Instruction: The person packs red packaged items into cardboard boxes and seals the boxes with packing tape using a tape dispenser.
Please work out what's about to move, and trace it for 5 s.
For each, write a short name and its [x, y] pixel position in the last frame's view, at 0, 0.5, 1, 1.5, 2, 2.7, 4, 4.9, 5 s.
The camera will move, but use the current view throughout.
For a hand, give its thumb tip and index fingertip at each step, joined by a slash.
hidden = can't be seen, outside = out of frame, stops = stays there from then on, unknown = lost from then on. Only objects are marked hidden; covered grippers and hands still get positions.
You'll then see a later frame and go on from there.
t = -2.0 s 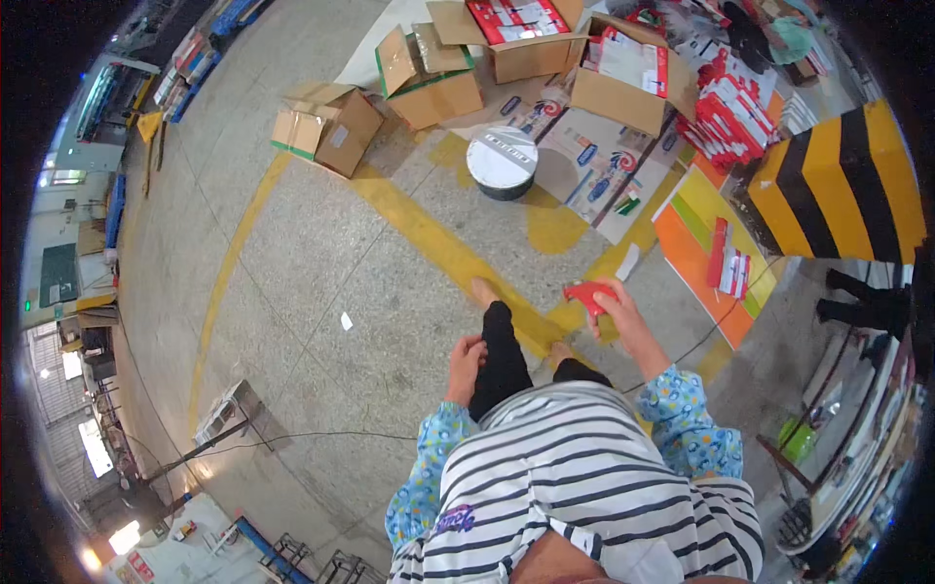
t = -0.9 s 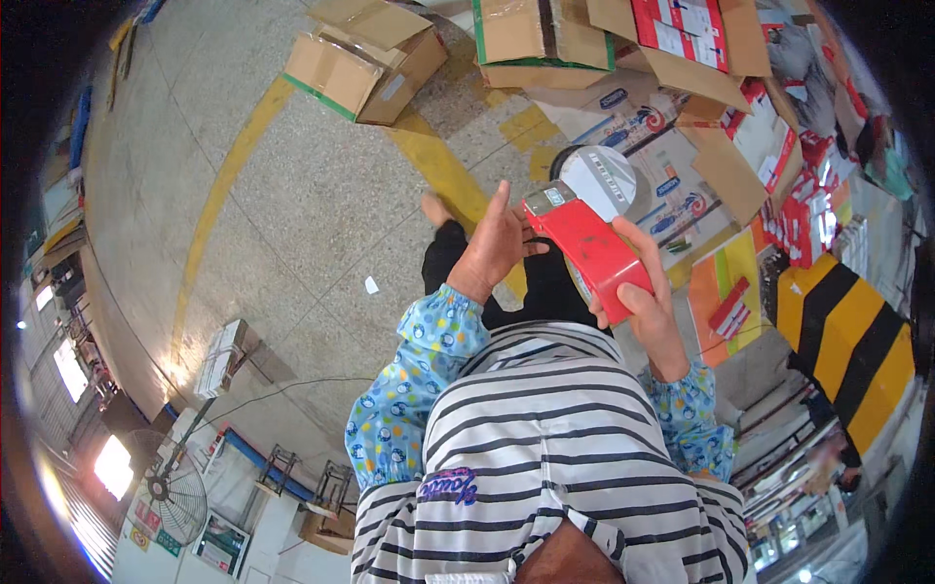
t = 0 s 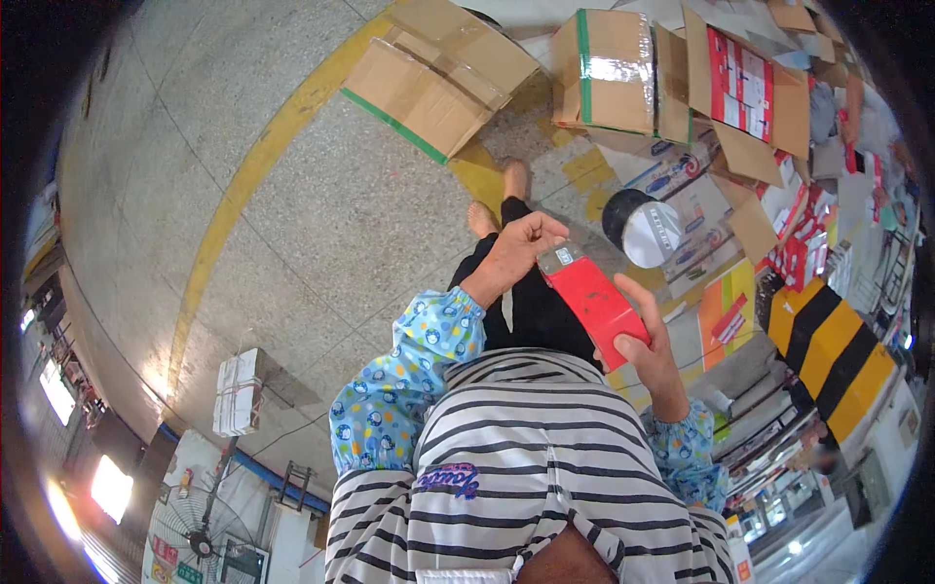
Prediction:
red tape dispenser: [593, 304] [561, 182] [517, 168] [540, 160] [543, 162] [519, 155] [531, 103] stops
cardboard box with one green-taped edge: [438, 79] [438, 79] [444, 99] [447, 103] [450, 103] [441, 90] [442, 93] [437, 87] [427, 84]
left hand: [562, 239]/[564, 237] [418, 96]/[407, 68] [413, 75]/[414, 56] [414, 72]/[382, 41] [413, 61]/[381, 43] [399, 62]/[376, 47] [434, 66]/[453, 49] [442, 107]/[436, 95] [441, 107]/[435, 93]
right hand: [618, 343]/[617, 283] [560, 188]/[557, 180] [526, 153]/[526, 164] [534, 138]/[538, 150] [533, 139]/[538, 149] [527, 145]/[529, 150] [537, 82]/[545, 91] stops

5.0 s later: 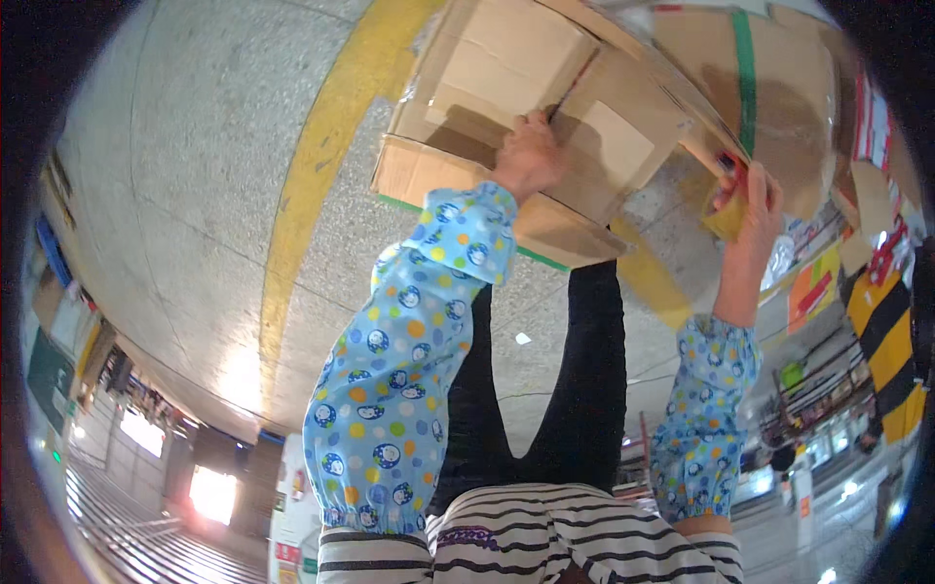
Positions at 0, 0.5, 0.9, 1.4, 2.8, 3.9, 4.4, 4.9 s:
red tape dispenser: [726, 197] [726, 202] [657, 222] [659, 210] [692, 191] [572, 220] [569, 220] [610, 223]
cardboard box with one green-taped edge: [529, 124] [516, 116] [522, 125] [542, 131] [514, 120] [503, 114] stops
left hand: [555, 153]/[534, 121] [563, 163]/[556, 141] [544, 202]/[542, 164] [526, 142]/[525, 105] [484, 83]/[431, 68] [539, 151]/[558, 150] [544, 147]/[554, 152] [404, 59]/[413, 71]
right hand: [753, 166]/[751, 168] [754, 177]/[747, 175] [645, 205]/[664, 205] [628, 195]/[644, 201] [708, 187]/[714, 162] [597, 268]/[608, 177] [604, 265]/[617, 165] [644, 298]/[665, 180]

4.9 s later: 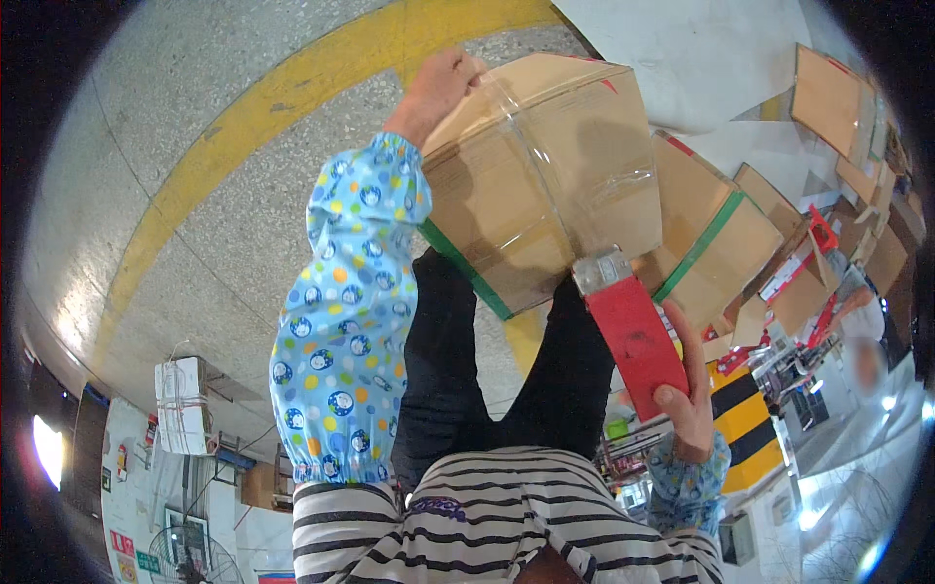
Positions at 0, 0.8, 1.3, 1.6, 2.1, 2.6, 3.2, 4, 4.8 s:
red tape dispenser: [631, 333] [625, 340] [604, 313] [595, 298] [578, 273] [571, 271] [566, 302] [527, 266] [519, 289]
cardboard box with one green-taped edge: [541, 178] [541, 178] [541, 178] [541, 178] [541, 178] [535, 197] [511, 203] [507, 204] [526, 195]
left hand: [484, 68]/[476, 82] [468, 56]/[457, 67] [481, 92]/[468, 88] [520, 140]/[521, 123] [530, 220]/[547, 170] [517, 228]/[542, 188] [471, 196]/[505, 166] [461, 204]/[495, 184] [461, 226]/[461, 213]
right hand: [660, 395]/[669, 314] [650, 390]/[657, 322] [623, 349]/[627, 300] [615, 328]/[615, 283] [592, 295]/[596, 256] [585, 292]/[587, 251] [581, 324]/[581, 287] [531, 281]/[536, 252] [524, 301]/[538, 290]

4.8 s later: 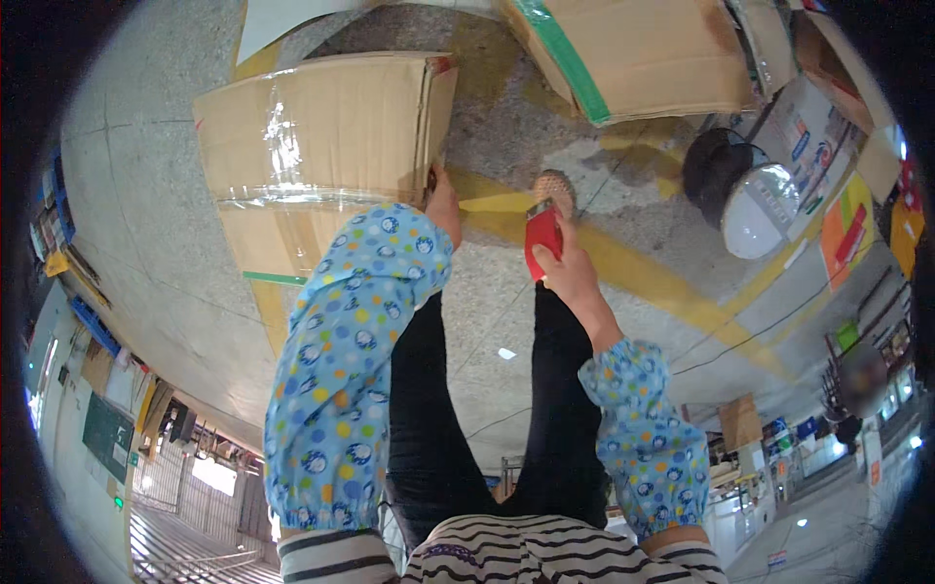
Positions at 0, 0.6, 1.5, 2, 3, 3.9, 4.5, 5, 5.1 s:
red tape dispenser: [542, 238] [601, 359] [449, 406] [354, 347] [205, 229] [306, 70] [341, 51] outside outside
cardboard box with one green-taped edge: [324, 158] [324, 158] [324, 158] [324, 158] [324, 158] [324, 158] [324, 158] [346, 171] [342, 168]
left hand: [448, 212]/[446, 199] [533, 247]/[573, 255] [440, 278]/[473, 271] [423, 243]/[433, 245] [392, 245]/[398, 235] [397, 235]/[405, 234] [411, 176]/[371, 176] [435, 185]/[388, 198] [431, 190]/[384, 206]
right hand: [553, 249]/[576, 224] [636, 399]/[632, 315] [458, 504]/[443, 347] [325, 429]/[323, 281] [159, 340]/[174, 174] [276, 77]/[292, 57] [324, 26]/[324, 45] outside outside

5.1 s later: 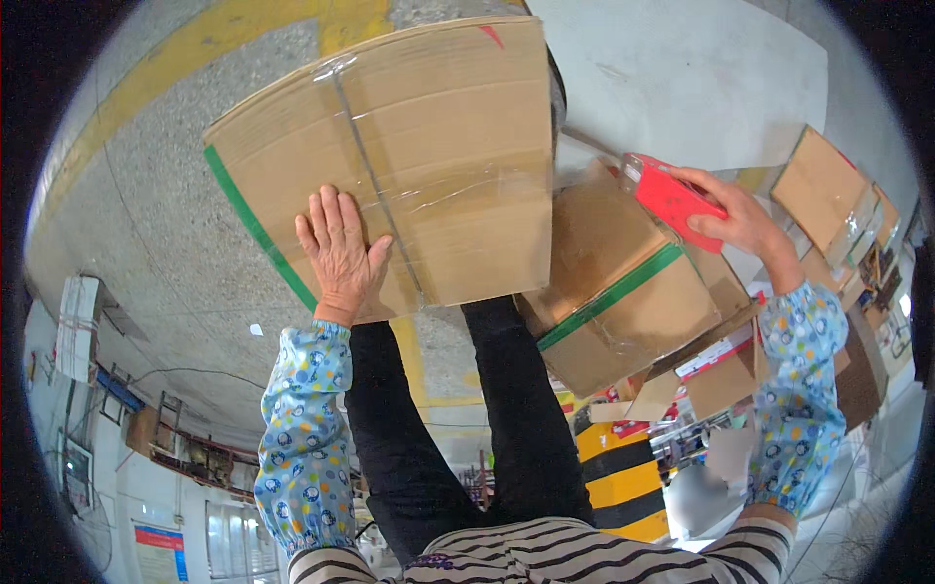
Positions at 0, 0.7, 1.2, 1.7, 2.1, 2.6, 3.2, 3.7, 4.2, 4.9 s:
red tape dispenser: [675, 201] [598, 163] [615, 230] [571, 184] [585, 198] [387, 256] [505, 378] [556, 370] [549, 368] [566, 355]
cardboard box with one green-taped edge: [392, 168] [452, 149] [452, 149] [405, 166] [425, 174] [275, 139] stops
cardboard box with green tape around its edges: [625, 285] [625, 285] [625, 285] [625, 285] [625, 285] [625, 285] [627, 291] [618, 309] [606, 309] [543, 284]
left hand: [391, 236]/[340, 193] [535, 212]/[539, 189] [523, 195]/[505, 186] [202, 152]/[172, 160] [282, 185]/[282, 174] [350, 68]/outside [619, 304]/[654, 298] [677, 288]/[711, 261] [688, 283]/[698, 242] [498, 218]/[462, 182]
right hand: [691, 225]/[669, 171] [568, 194]/[572, 170] [611, 231]/[623, 207] [529, 186]/[541, 169] [551, 188]/[559, 178] [356, 250]/[368, 237] [512, 373]/[510, 369] [574, 358]/[558, 355] [564, 361]/[551, 364] [569, 348]/[568, 346]

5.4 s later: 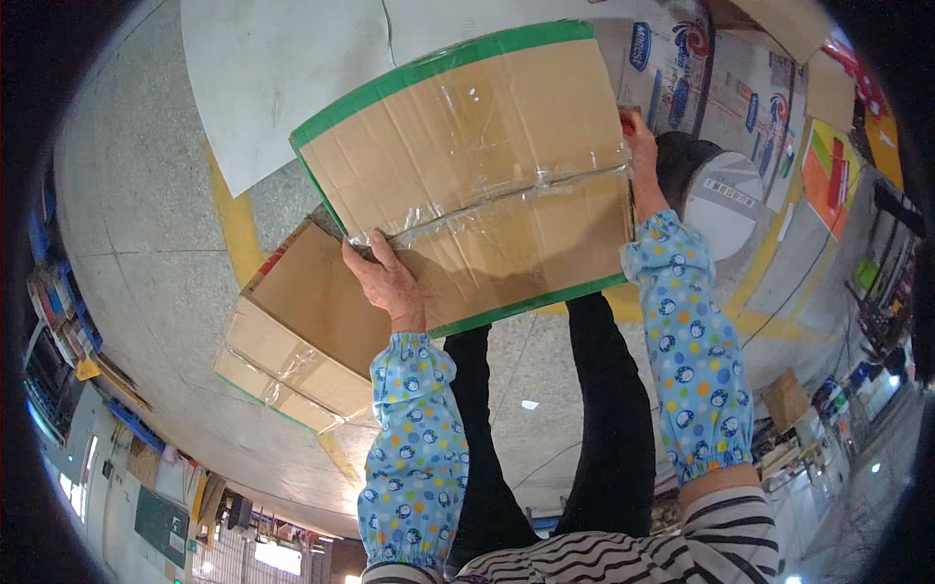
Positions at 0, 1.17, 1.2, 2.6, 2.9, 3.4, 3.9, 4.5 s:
red tape dispenser: [628, 131] [627, 213] [631, 209] [542, 277] [560, 265] [596, 258] [656, 288] [658, 309]
cardboard box with green tape around its edges: [470, 178] [479, 213] [479, 209] [456, 218] [469, 205] [459, 204] [451, 237] [492, 267]
left hand: [373, 235]/[345, 242] [373, 219]/[334, 232] [375, 216]/[336, 230] [422, 219]/[359, 224] [435, 210]/[390, 209] [436, 211]/[385, 210] [395, 265]/[381, 265] [480, 231]/[482, 208]
right hand: [603, 123]/[613, 115] [612, 202]/[617, 197] [616, 200]/[621, 196] [561, 285]/[552, 225] [573, 262]/[567, 216] [614, 250]/[608, 207] [689, 283]/[678, 248] [660, 309]/[653, 292]

